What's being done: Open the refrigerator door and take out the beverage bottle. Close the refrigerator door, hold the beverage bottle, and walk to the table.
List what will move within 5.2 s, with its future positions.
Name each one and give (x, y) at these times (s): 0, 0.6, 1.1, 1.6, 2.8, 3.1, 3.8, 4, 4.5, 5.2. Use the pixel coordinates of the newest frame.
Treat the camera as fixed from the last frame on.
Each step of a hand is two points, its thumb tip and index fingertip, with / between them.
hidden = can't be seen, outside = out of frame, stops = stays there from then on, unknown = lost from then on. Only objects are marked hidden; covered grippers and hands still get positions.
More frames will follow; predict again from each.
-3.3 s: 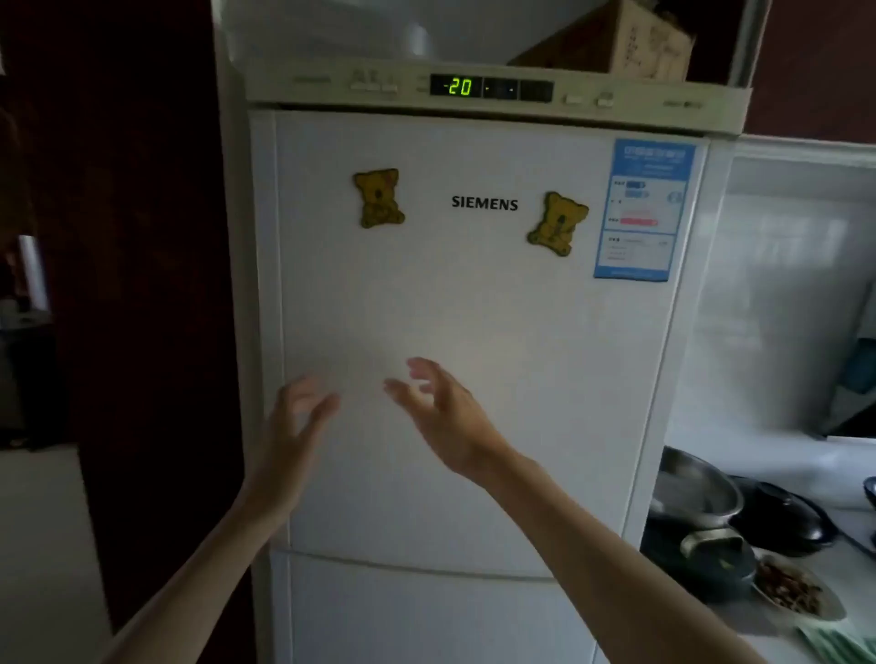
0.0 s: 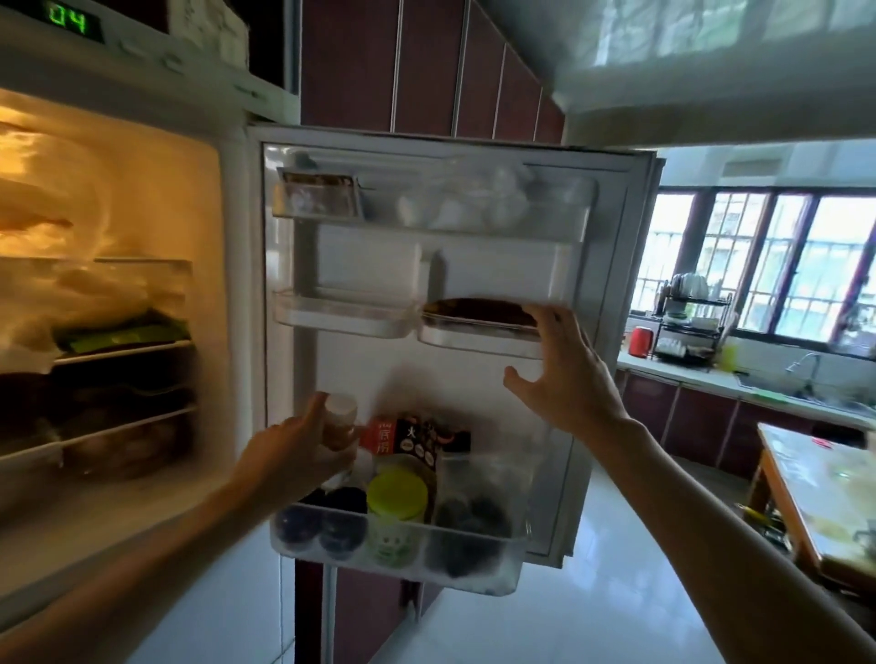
white refrigerator door: (438, 349) (438, 349) (438, 349) (445, 366) (27, 342) outside (16, 359) stops
small clear beverage bottle: (338, 435) (708, 431) (808, 449) (758, 437) (135, 423) (107, 405) (256, 461) (359, 466) (587, 483) (717, 460)
white bottle cap: (339, 405) (711, 381) (812, 407) (759, 402) (115, 384) (91, 372) (249, 432) (355, 443) (585, 459) (723, 446)
left hand: (367, 451)/(338, 399) (758, 470)/(728, 387) (638, 391)/(661, 345) (656, 449)/(642, 387) outside outside (228, 489)/(224, 442) (369, 489)/(360, 478) (603, 491)/(581, 477) (722, 467)/(717, 454)
right hand: (500, 371)/(524, 307) (662, 463)/(742, 386) (775, 452)/(865, 407) (733, 450)/(793, 397) (134, 453)/(155, 351) (112, 435)/(121, 341) (242, 488)/(266, 407) (345, 492)/(367, 423) (586, 500)/(602, 446) (783, 487)/(810, 487)

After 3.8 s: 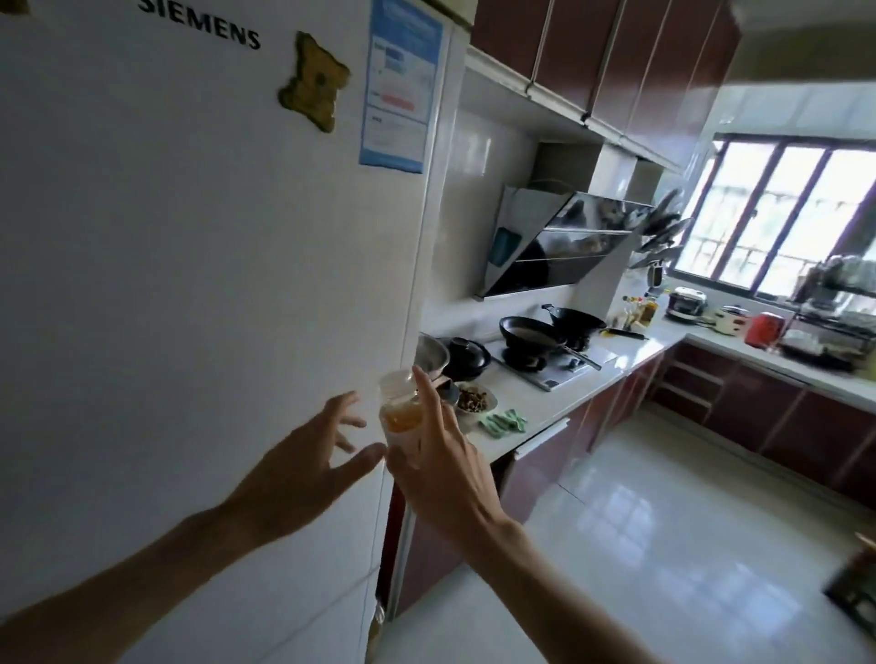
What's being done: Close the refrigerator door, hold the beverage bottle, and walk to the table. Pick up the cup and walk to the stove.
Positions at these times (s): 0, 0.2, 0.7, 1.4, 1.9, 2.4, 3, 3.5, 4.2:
small clear beverage bottle: (402, 418) (501, 439) (754, 504) outside outside outside outside outside (697, 446)
white bottle cap: (397, 385) (498, 413) (753, 476) outside outside outside outside outside (689, 434)
white mug: outside outside outside outside outside outside outside outside (706, 439)
left hand: (389, 449)/(371, 390) (512, 468)/(496, 451) (781, 521)/(740, 494) outside outside outside outside outside (707, 449)/(693, 445)
right hand: (386, 442)/(418, 360) (483, 464)/(514, 393) (749, 524)/(780, 464) outside outside outside outside outside (714, 454)/(693, 423)

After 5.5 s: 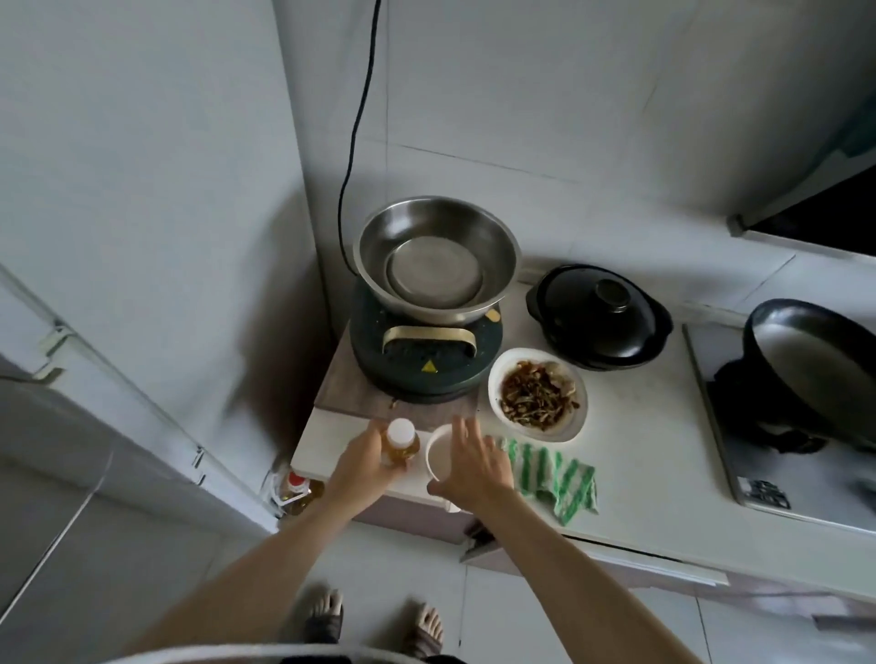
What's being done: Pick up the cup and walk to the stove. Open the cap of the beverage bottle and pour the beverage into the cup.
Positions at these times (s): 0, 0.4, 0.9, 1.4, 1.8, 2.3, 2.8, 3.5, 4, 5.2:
small clear beverage bottle: (400, 446) (392, 432) (379, 430) (377, 434) (382, 432) (389, 430) (404, 429) (407, 428) stops
white bottle cap: (400, 433) (395, 421) (394, 418) (393, 416) hidden hidden hidden (526, 467) (520, 463) (519, 461)
left hand: (417, 463)/(397, 432) (404, 448)/(392, 416) (399, 444)/(389, 416) (396, 437)/(383, 421) (376, 430)/(383, 408) (401, 451)/(399, 416) (402, 451)/(413, 407) (388, 463)/(402, 421) (401, 449)/(414, 408) (404, 446)/(419, 407)
right hand: (428, 487)/(458, 419) (423, 473)/(456, 415) (384, 419)/(399, 394) (394, 447)/(382, 415) (380, 432)/(397, 403) (486, 405)/(477, 405) (530, 484)/(514, 477) (517, 486)/(518, 446) (510, 483)/(510, 445) (510, 477)/(509, 442)

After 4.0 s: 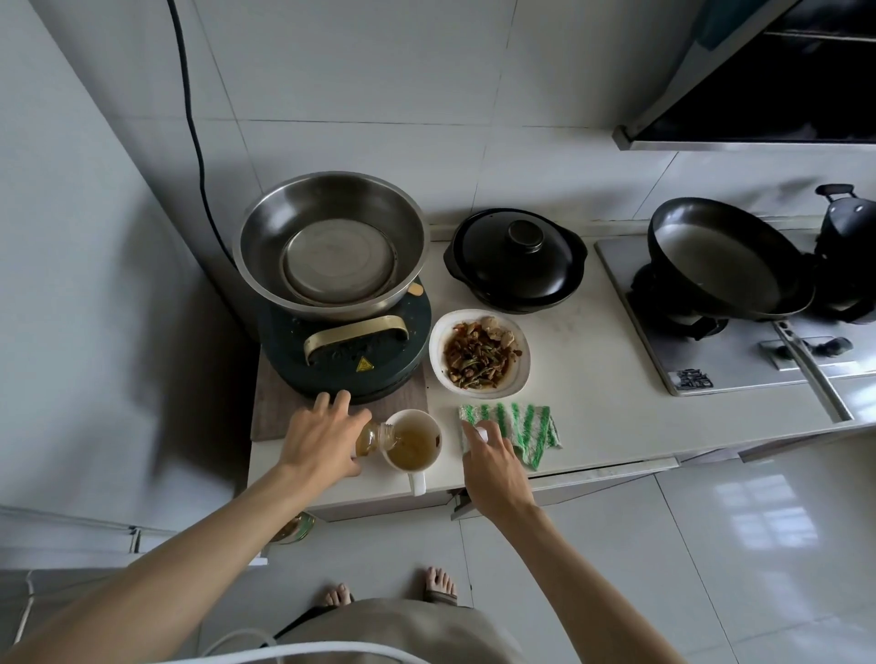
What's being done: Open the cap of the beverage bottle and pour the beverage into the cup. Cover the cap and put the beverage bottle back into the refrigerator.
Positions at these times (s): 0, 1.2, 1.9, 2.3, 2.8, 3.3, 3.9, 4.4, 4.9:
small clear beverage bottle: (359, 440) (362, 438) (364, 442) (344, 457) (235, 456) (193, 494) outside hidden hidden
white bottle cap: (480, 434) (479, 432) (479, 434) (398, 423) (242, 413) (196, 452) outside hidden hidden
left hand: (358, 465)/(359, 418) (360, 460)/(364, 414) (361, 458)/(367, 413) (362, 488)/(349, 439) (263, 468)/(244, 409) (213, 512)/(203, 429) outside unknown
right hand: (475, 457)/(466, 419) (474, 452)/(465, 417) (474, 452)/(459, 422) (391, 436)/(388, 408) (208, 427)/(244, 404) (167, 483)/(175, 443) outside unknown

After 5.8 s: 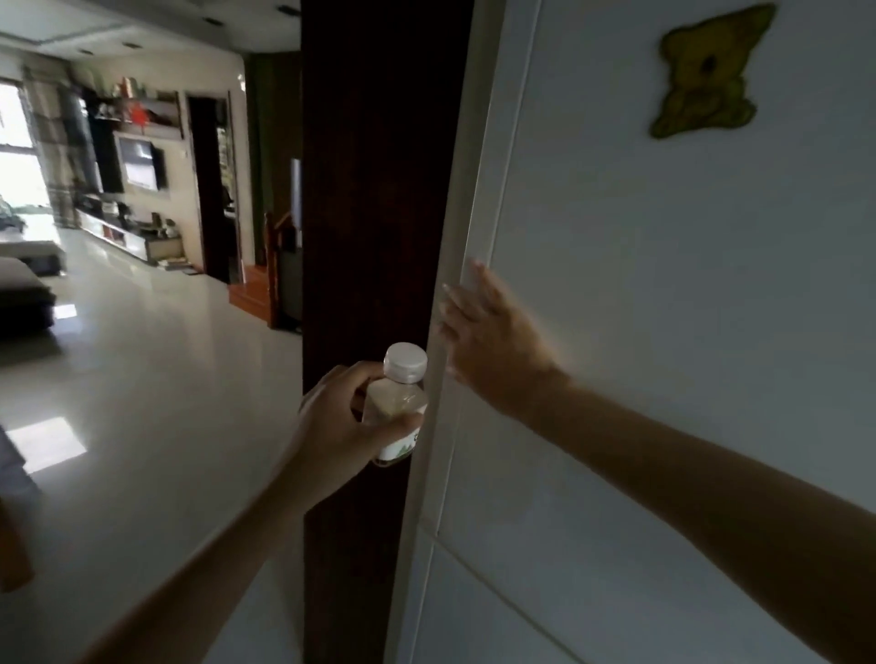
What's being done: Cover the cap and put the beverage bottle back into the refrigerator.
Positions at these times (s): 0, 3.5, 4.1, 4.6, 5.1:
white refrigerator door: (684, 356) hidden hidden (836, 414) (845, 383)

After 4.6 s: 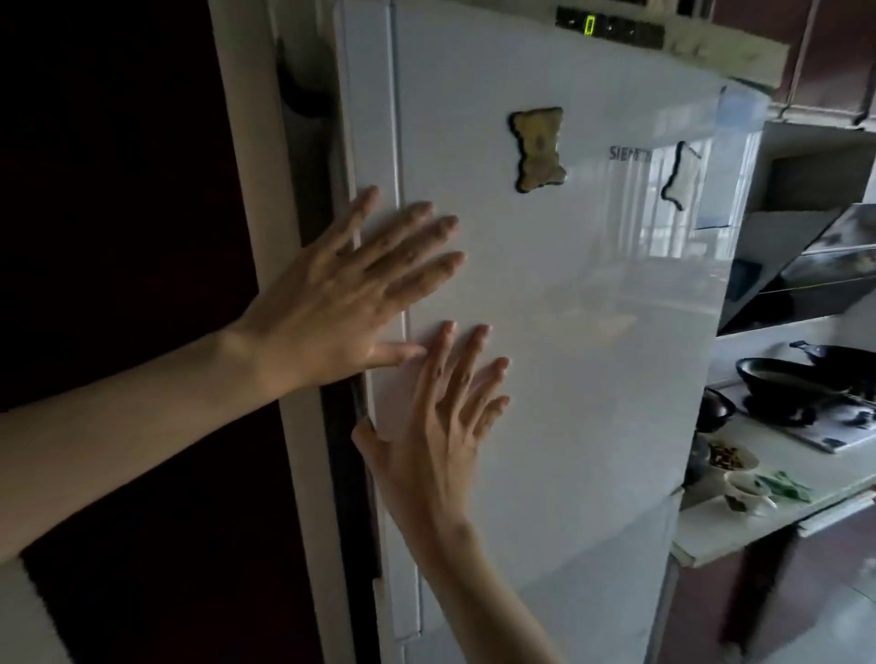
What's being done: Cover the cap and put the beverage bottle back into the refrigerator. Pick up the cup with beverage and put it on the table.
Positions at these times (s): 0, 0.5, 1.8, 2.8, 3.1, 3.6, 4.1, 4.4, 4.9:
white refrigerator door: (568, 322) (552, 305) (626, 395) hidden hidden hidden hidden hidden hidden
white mug: (746, 494) (746, 494) (746, 494) (741, 489) (776, 491) outside outside outside outside
left hand: (430, 348)/(459, 238) (402, 322)/(416, 238) (819, 605)/(794, 568) (757, 499)/(730, 473) (792, 503)/(769, 475) outside outside outside outside
right hand: (362, 419)/(462, 332) (340, 392)/(417, 316) outside (754, 504)/(768, 492) (783, 503)/(778, 493) outside outside outside outside

